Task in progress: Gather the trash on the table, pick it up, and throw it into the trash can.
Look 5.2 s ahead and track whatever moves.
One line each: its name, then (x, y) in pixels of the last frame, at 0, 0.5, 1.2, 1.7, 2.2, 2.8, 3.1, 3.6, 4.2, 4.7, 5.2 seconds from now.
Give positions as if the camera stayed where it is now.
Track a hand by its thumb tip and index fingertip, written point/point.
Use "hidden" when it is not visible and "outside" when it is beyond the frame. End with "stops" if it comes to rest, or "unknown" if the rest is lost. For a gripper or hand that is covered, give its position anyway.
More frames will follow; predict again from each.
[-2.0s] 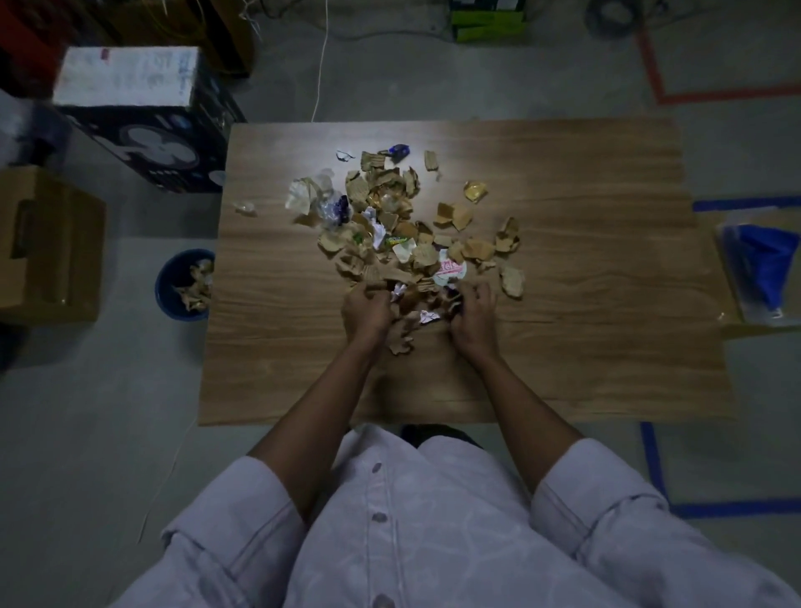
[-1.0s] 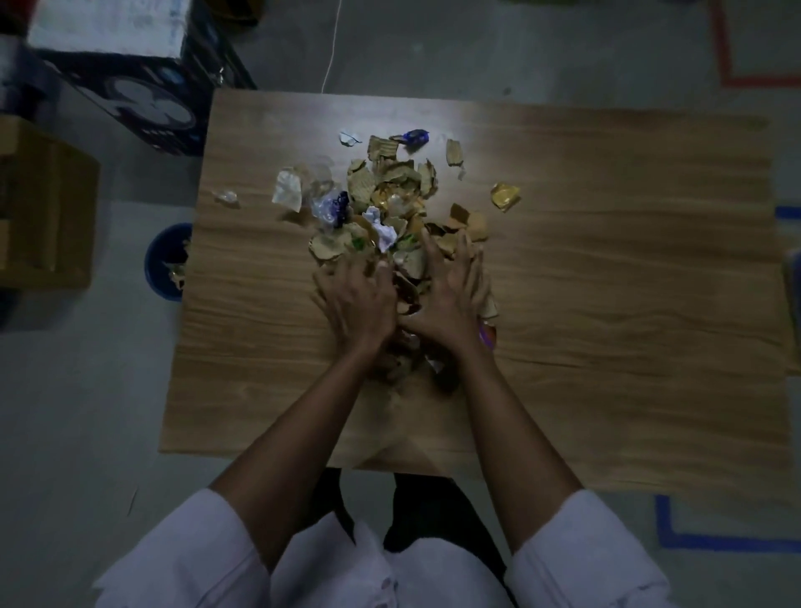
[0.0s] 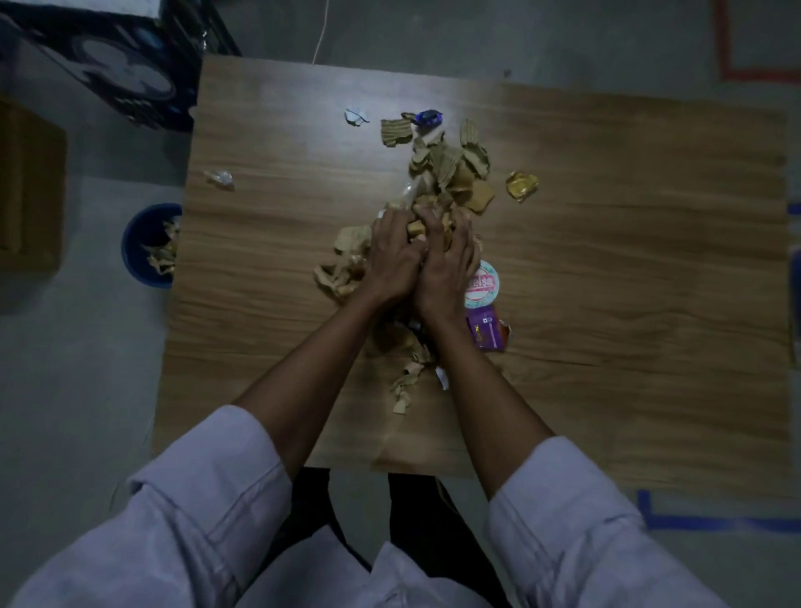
bunch of cardboard scraps and wrappers: (423, 244) (396, 266) (490, 325) (444, 336) (423, 327) (392, 330) (373, 353) (394, 325) (334, 304) (18, 236) (42, 210)
left hand: (422, 239)/(414, 226) (368, 285)/(349, 269) (440, 342)/(421, 306) (392, 260)/(410, 259) (425, 252)/(438, 268) (408, 265)/(413, 274) unknown
right hand: (420, 242)/(427, 208) (393, 262)/(405, 238) (470, 328)/(488, 313) (427, 347)/(440, 324) (399, 274)/(413, 244) (445, 314)/(410, 241) (326, 362)/(404, 256) (361, 310)/(394, 241) (322, 284)/(345, 262) (21, 253)/(30, 213) (29, 216)/(53, 195)

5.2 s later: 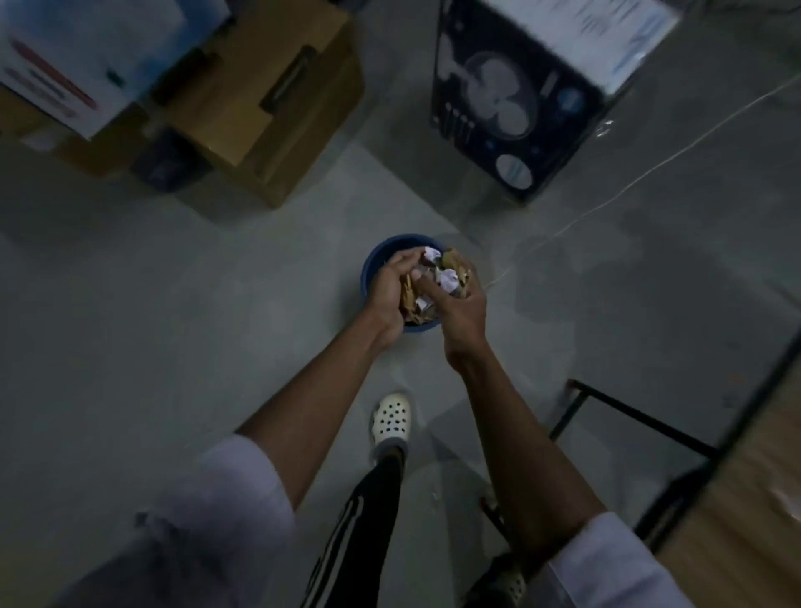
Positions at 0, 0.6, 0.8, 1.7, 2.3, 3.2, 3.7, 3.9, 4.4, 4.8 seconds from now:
bunch of cardboard scraps and wrappers: (433, 283) (413, 281) (413, 281) (425, 303) stops
left hand: (417, 263)/(430, 258) (417, 294)/(409, 276) (418, 292)/(413, 277) outside outside outside outside outside outside outside
right hand: (415, 282)/(440, 260) (407, 299)/(423, 282) (407, 298)/(418, 280) outside outside outside outside outside outside outside

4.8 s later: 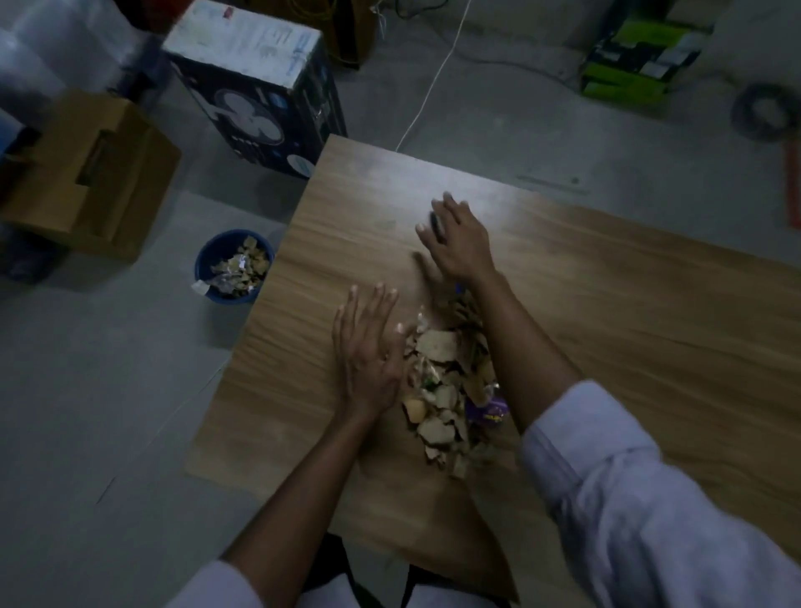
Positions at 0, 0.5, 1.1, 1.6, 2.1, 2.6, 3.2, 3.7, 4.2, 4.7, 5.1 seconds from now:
bunch of cardboard scraps with purple wrapper: (448, 379) (458, 385) (467, 371) (444, 381) (439, 387) (442, 405) (421, 407) (421, 404) (429, 397) (373, 382) (389, 402)
left hand: (399, 324)/(392, 292) (412, 365)/(401, 333) (458, 357)/(459, 336) (430, 357)/(436, 344) (456, 382)/(438, 355) (409, 353)/(414, 378) (419, 356)/(454, 381) (444, 364)/(469, 366) (446, 368)/(442, 376) (383, 345)/(376, 348) (406, 363)/(402, 371)
right hand: (420, 229)/(434, 206) (493, 407)/(542, 363) (437, 379)/(478, 332) (443, 358)/(449, 341) (445, 366)/(449, 348) (465, 377)/(461, 394) (412, 377)/(435, 361) (441, 361)/(470, 345) (465, 361)/(440, 369) (415, 319)/(435, 292) (442, 317)/(455, 328)

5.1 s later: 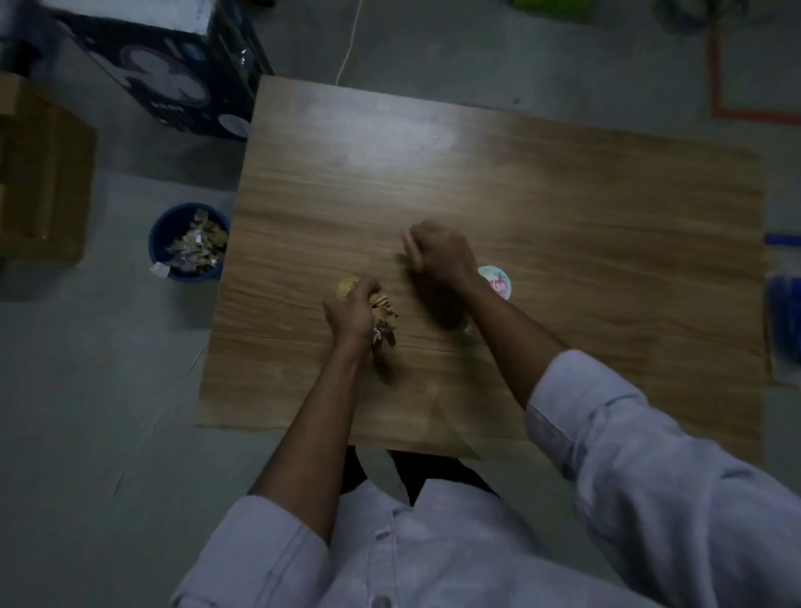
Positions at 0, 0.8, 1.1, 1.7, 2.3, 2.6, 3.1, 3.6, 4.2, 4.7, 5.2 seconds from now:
bunch of cardboard scraps with purple wrapper: (370, 313) (393, 343) (369, 327) (370, 298) (393, 285) (390, 286) (418, 276) (439, 298) (390, 330) (300, 298) (83, 233)
left hand: (380, 282)/(378, 291) (404, 319)/(398, 329) (382, 308)/(383, 321) (366, 287)/(382, 296) (411, 273)/(429, 272) (411, 270)/(437, 265) (438, 275)/(450, 264) (464, 289)/(472, 300) (397, 316)/(408, 323) (254, 279)/(275, 283) (25, 200)/(57, 203)
right hand: (405, 238)/(419, 247) (445, 317)/(452, 319) (427, 294)/(436, 268) (372, 294)/(369, 301) (395, 263)/(386, 273) (399, 268)/(397, 276) (439, 271)/(415, 250) (459, 291)/(463, 254) (496, 305)/(511, 284) (289, 265)/(272, 291) (21, 195)/(29, 215)

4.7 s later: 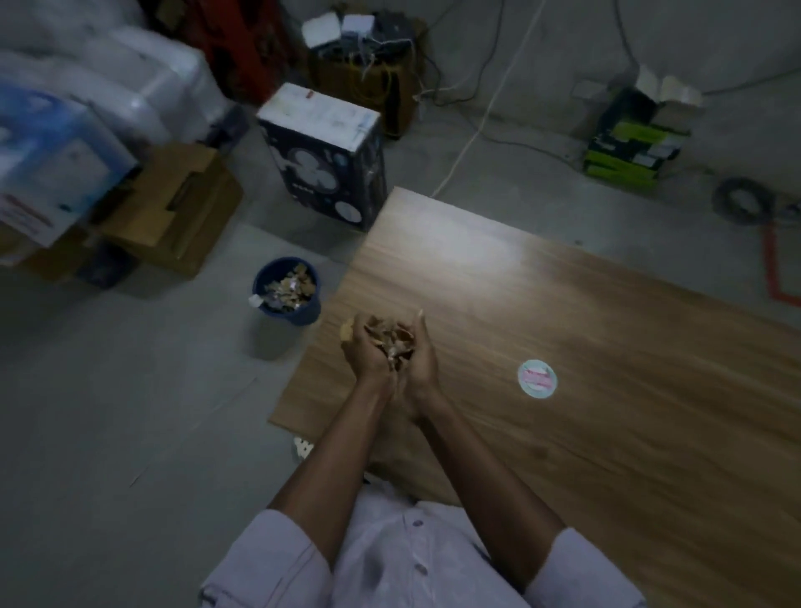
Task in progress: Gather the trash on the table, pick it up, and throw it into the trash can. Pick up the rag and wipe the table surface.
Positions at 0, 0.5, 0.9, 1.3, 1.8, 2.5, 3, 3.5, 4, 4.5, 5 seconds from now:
bunch of cardboard scraps with purple wrapper: (388, 341) (245, 253) (267, 260) (286, 282) stops
left hand: (369, 315)/(380, 323) (238, 228)/(251, 235) (250, 237)/(264, 246) (285, 265)/(267, 275) (274, 245)/(268, 258) (353, 241)/(352, 239) (477, 341)/(470, 293) (617, 285)/(609, 205) outside (651, 289)/(620, 234) (771, 489)/(750, 431)
right hand: (401, 311)/(377, 327) (238, 225)/(234, 238) (265, 237)/(259, 247) (300, 262)/(286, 269) (306, 256)/(293, 265) (379, 228)/(364, 237) (531, 354)/(517, 363) (682, 298)/(668, 298) outside (676, 307)/(667, 306) (791, 476)/(774, 469)

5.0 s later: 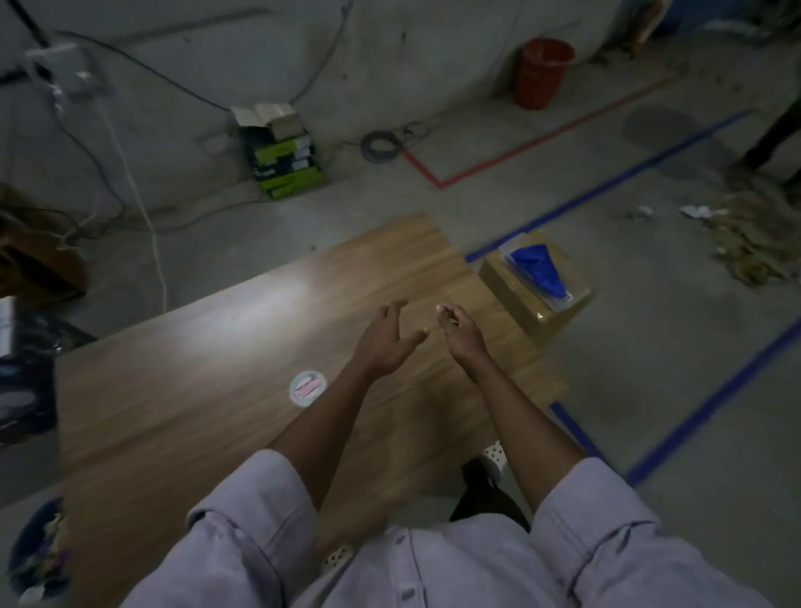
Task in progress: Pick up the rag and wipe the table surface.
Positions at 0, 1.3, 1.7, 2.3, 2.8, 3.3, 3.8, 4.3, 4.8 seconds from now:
blue rag: (538, 268) (536, 251) (590, 222) (595, 266) (542, 340) (534, 387) (550, 384) (554, 377) (531, 380)
left hand: (430, 328)/(407, 303) (538, 275)/(527, 271) (547, 248)/(574, 276) (551, 254)/(552, 246) (520, 331)/(544, 325) (518, 337)/(504, 340) (545, 366)/(529, 370) (557, 375)/(560, 387) (510, 415)/(474, 378)
right hand: (436, 309)/(436, 310) (549, 263)/(543, 257) (603, 223)/(601, 219) (650, 261)/(647, 256) (534, 331)/(534, 295) (551, 364)/(526, 365) (560, 383)/(547, 378) (549, 384)/(536, 378) (506, 388)/(516, 354)

